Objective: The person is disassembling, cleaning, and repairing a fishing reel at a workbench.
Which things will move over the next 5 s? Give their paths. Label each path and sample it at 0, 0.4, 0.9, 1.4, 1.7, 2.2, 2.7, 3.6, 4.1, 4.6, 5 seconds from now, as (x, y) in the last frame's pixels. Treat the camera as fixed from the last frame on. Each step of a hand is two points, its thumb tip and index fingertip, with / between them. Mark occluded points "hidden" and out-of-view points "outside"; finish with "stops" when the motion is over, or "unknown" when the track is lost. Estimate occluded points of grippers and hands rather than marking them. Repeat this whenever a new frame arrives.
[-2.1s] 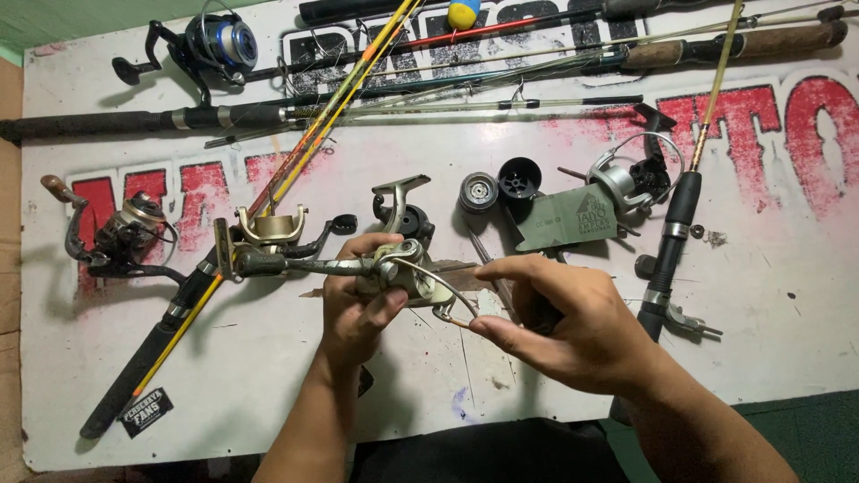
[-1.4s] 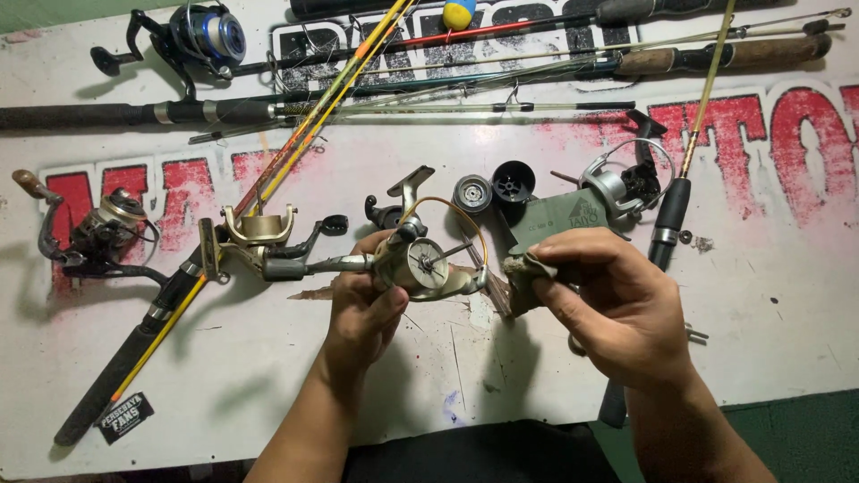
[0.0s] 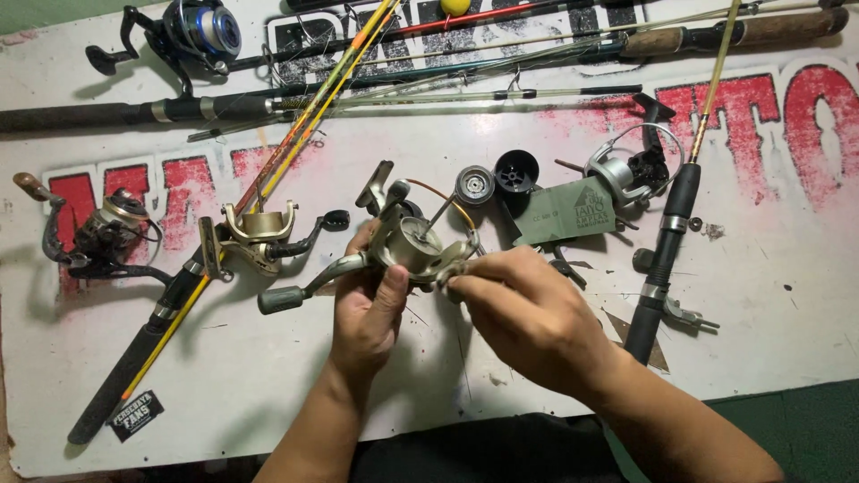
silver spinning reel with gold bail wire and no spool: (407, 247) (413, 248) (389, 253) (435, 276) (443, 281) (462, 267) (433, 256) (436, 255) (413, 257) (441, 275) (425, 276)
small gray-green cleaning scrap: (448, 278) (444, 276) (518, 268) (526, 274) (537, 283) hidden hidden (585, 297) (573, 309) (546, 306) (553, 319)
left hand: (398, 273)/(385, 222) (409, 274)/(396, 225) (366, 274)/(371, 221) (449, 309)/(396, 220) (442, 313)/(407, 219) (432, 288)/(459, 219) (419, 269)/(427, 202) (423, 277)/(429, 230) (426, 267)/(422, 219) (427, 300)/(438, 230) (421, 294)/(421, 234)
right hand: (465, 296)/(453, 281) (464, 295)/(454, 275) (522, 273)/(517, 254) (510, 286)/(495, 254) (495, 296)/(484, 256) (537, 254)/(519, 210) (543, 312)/(529, 324) (529, 313)/(535, 232) (520, 323)/(513, 255) (493, 328)/(492, 226) (543, 332)/(536, 285)

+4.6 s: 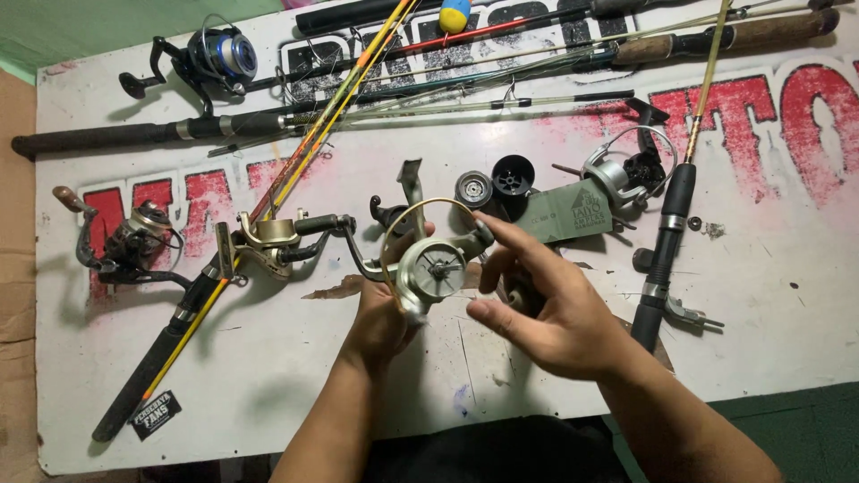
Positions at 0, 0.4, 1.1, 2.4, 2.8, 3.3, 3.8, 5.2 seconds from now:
silver spinning reel with gold bail wire and no spool: (429, 268) (416, 270) (421, 263) (433, 303) (408, 291) (397, 268) (380, 264) (383, 262)
small gray-green cleaning scrap: (521, 291) (528, 303) (541, 326) (539, 276) hidden hidden hidden hidden
left hand: (415, 289)/(429, 227) (411, 286)/(414, 231) (423, 281)/(438, 248) (404, 294)/(453, 262) (371, 246)/(417, 247) (405, 296)/(402, 226) (371, 279)/(403, 237) (374, 281)/(406, 224)
right hand: (472, 313)/(471, 218) (520, 317)/(513, 273) (498, 336)/(489, 317) (497, 287)/(490, 238) (475, 303)/(474, 283) (456, 312)/(464, 294) (477, 315)/(485, 260) (485, 261)/(474, 237)

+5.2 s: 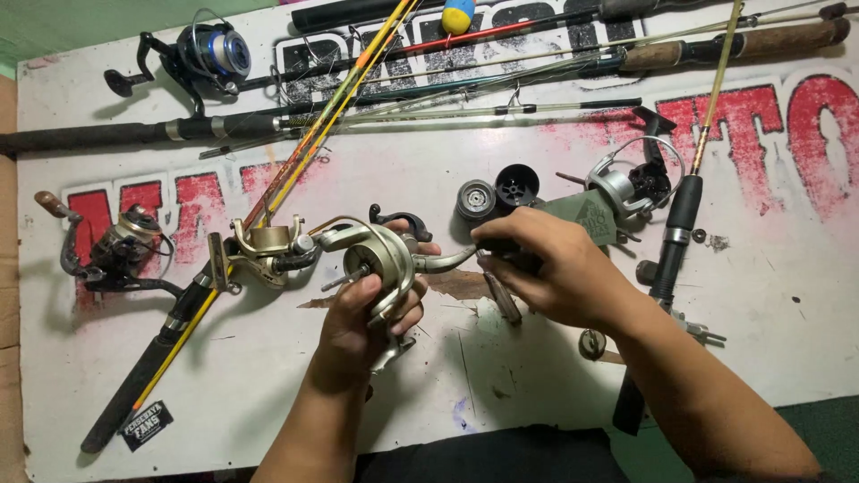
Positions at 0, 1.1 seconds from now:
left hand: (370, 281)/(404, 222) (393, 273)/(414, 221)
right hand: (485, 260)/(474, 235) (459, 288)/(450, 260)

